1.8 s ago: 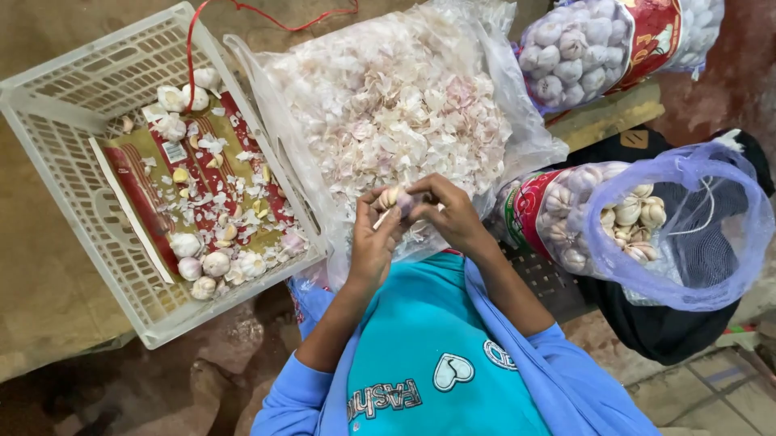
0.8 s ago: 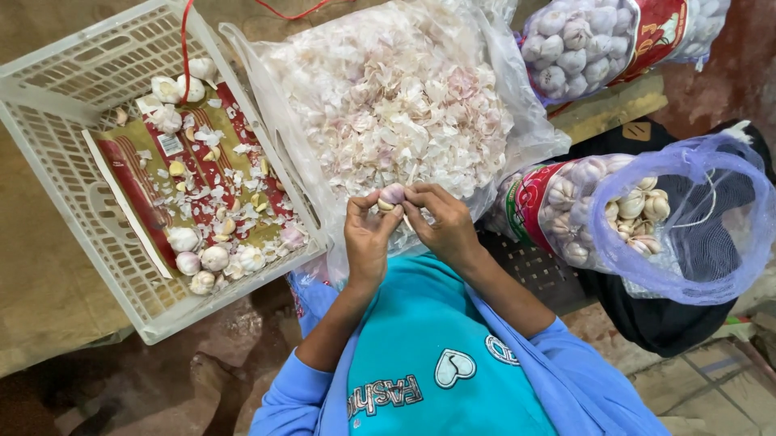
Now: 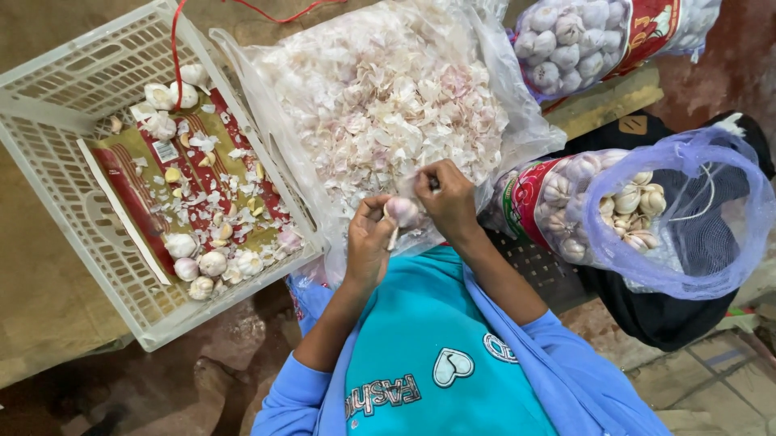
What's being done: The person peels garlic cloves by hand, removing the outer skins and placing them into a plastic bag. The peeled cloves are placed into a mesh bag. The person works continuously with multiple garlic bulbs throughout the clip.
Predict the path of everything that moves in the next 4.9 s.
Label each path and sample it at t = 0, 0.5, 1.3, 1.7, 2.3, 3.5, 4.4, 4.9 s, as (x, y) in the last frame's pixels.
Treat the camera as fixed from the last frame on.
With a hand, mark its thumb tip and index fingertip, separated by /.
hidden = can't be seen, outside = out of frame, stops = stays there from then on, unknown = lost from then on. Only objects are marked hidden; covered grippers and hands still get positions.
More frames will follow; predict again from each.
pinkish garlic bulb with stem: (401, 212) (394, 203) (394, 203) (394, 210) (395, 211) (411, 230) (414, 228) (407, 225)
left hand: (394, 216)/(388, 202) (391, 211)/(381, 194) (401, 218)/(380, 208) (404, 222)/(381, 211) (395, 220)/(387, 203) (404, 237)/(400, 213) (426, 247)/(400, 205) (415, 235)/(398, 205)
right hand: (421, 174)/(421, 175) (387, 219)/(390, 185) (407, 208)/(405, 204) (414, 199)/(414, 199) (404, 210)/(401, 202) (436, 166)/(433, 171) (423, 191)/(420, 194) (413, 204)/(408, 212)

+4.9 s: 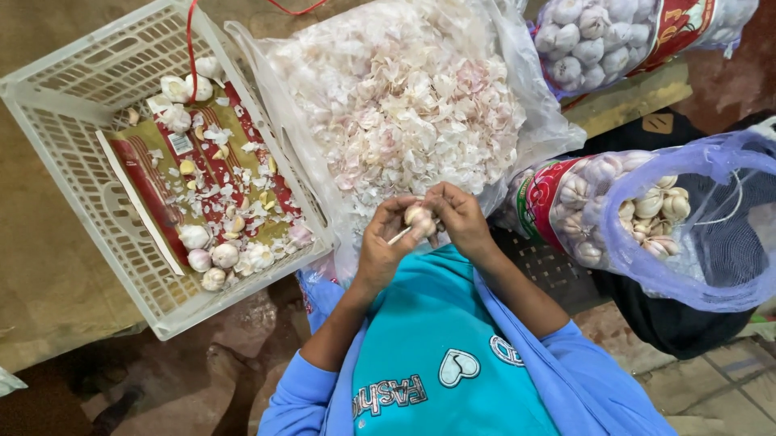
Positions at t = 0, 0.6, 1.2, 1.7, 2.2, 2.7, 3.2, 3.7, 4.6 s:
pinkish garlic bulb with stem: (420, 219) (400, 204) (408, 209) (407, 209) (422, 222) (413, 215) (418, 221) (425, 227) (411, 213)
left hand: (427, 229)/(411, 198) (403, 216)/(392, 187) (410, 218)/(400, 191) (415, 219)/(398, 188) (415, 230)/(414, 199) (414, 227)/(399, 196) (406, 226)/(406, 201) (411, 232)/(415, 209) (410, 225)/(390, 212)
right hand: (426, 198)/(421, 205) (422, 197)/(418, 185) (421, 201)/(421, 201) (418, 209)/(420, 209) (447, 175)/(446, 176) (423, 223)/(422, 206) (429, 203)/(424, 197) (428, 205)/(424, 211) (424, 206)/(425, 206)

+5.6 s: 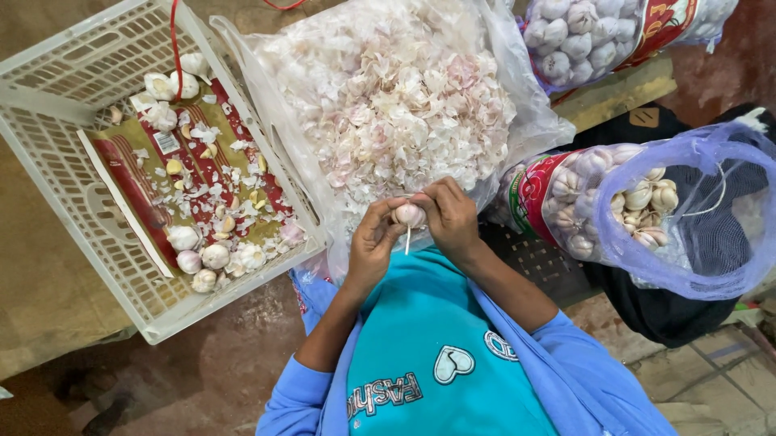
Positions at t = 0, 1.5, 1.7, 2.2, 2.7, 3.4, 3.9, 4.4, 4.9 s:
pinkish garlic bulb with stem: (409, 214) (397, 211) stops
left hand: (403, 224)/(400, 197) (400, 226)/(382, 187) (392, 224)/(383, 191) (385, 216)/(386, 192) (386, 214)/(388, 205) (382, 211)/(384, 208) (386, 211)/(384, 209) (395, 221)/(394, 214) (394, 218)/(391, 212)
right hand: (413, 195)/(417, 198) (411, 211)/(408, 194) (417, 203)/(412, 193) (407, 216)/(405, 194) (404, 219)/(408, 201) (408, 205)/(408, 201) (411, 206)/(409, 194) (405, 216)/(408, 200) (414, 215)/(410, 203)

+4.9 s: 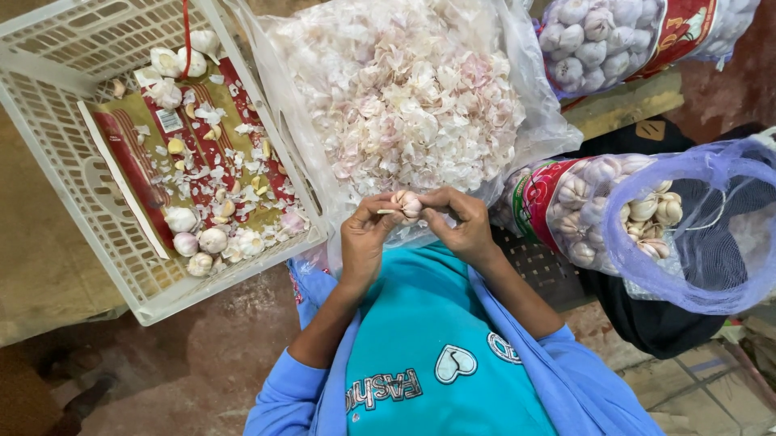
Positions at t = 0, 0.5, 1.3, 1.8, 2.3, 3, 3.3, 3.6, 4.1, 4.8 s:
pinkish garlic bulb with stem: (406, 206) (405, 204) (412, 209) (412, 216) (403, 201) (404, 203) (408, 203) (411, 201) (410, 200) (422, 194)
left hand: (403, 213)/(399, 207) (408, 217)/(401, 208) (405, 218)/(404, 213) (398, 209)/(402, 206) (395, 204)/(398, 203) (398, 205)/(399, 209) (397, 206)/(399, 210) (401, 207)/(402, 211) (396, 202)/(394, 204) (414, 198)/(419, 205)
right hand: (422, 211)/(419, 199) (415, 207)/(420, 210) (427, 213)/(428, 201) (425, 212)/(422, 196) (409, 228)/(415, 206) (416, 218)/(416, 192) (417, 205)/(419, 201) (433, 184)/(432, 197) (425, 187)/(425, 195) (412, 200)/(409, 170)

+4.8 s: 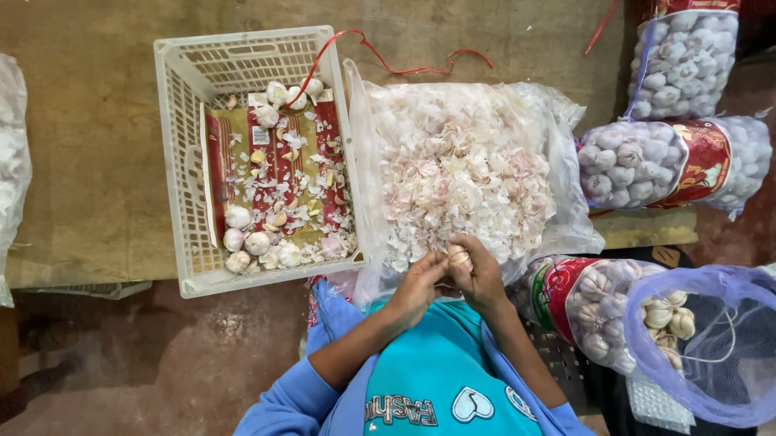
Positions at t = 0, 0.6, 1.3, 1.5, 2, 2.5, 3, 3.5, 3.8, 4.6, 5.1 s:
pinkish garlic bulb with stem: (457, 258) (456, 261) (447, 256) (444, 253) (457, 255) (456, 253) (466, 245) (465, 250) (468, 250) (451, 251) (457, 249)
left hand: (449, 260)/(451, 267) (457, 274)/(449, 292) (439, 257)/(423, 232) (440, 261)/(425, 234) (445, 261)/(441, 238) (448, 255)/(448, 247) (460, 252)/(456, 260) (452, 244)/(447, 245) (431, 235)/(436, 247) (429, 248)/(447, 233) (439, 253)/(448, 232)
right hand: (447, 261)/(450, 235) (473, 243)/(460, 246) (479, 235)/(468, 232) (448, 284)/(459, 246) (464, 243)/(454, 248) (472, 245)/(465, 248) (487, 234)/(475, 236) (486, 237)/(471, 238) (482, 239)/(471, 237) (460, 268)/(478, 237) (473, 258)/(477, 244)

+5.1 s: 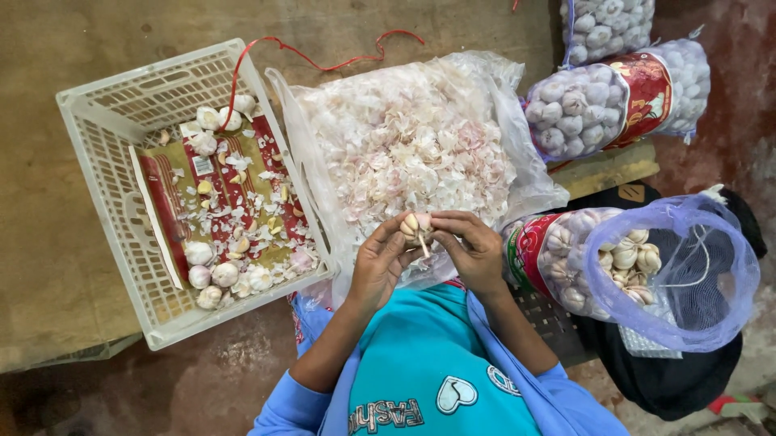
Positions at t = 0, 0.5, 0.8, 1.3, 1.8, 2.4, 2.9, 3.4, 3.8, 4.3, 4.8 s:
pinkish garlic bulb with stem: (417, 228) (421, 231) (423, 238) (419, 246) (416, 248) (418, 247) (424, 248) (423, 245) (426, 245) (544, 239) hidden
left hand: (402, 235)/(407, 212) (420, 248)/(411, 221) (412, 244)/(415, 222) (403, 245)/(414, 223) (398, 242)/(414, 221) (414, 263)/(410, 233) (421, 265)/(416, 231) (407, 250)/(417, 224) (405, 243)/(412, 243) (430, 260)/(424, 272) (242, 237)/(246, 230)
right hand: (433, 233)/(434, 218) (433, 228)/(431, 228) (449, 224)/(446, 219) (425, 261)/(435, 239) (427, 263)/(438, 231) (427, 254)/(430, 236) (432, 253)/(434, 255) (460, 225)/(458, 211) (442, 245)/(431, 222) (532, 253)/(551, 223) (490, 279)/(479, 262)

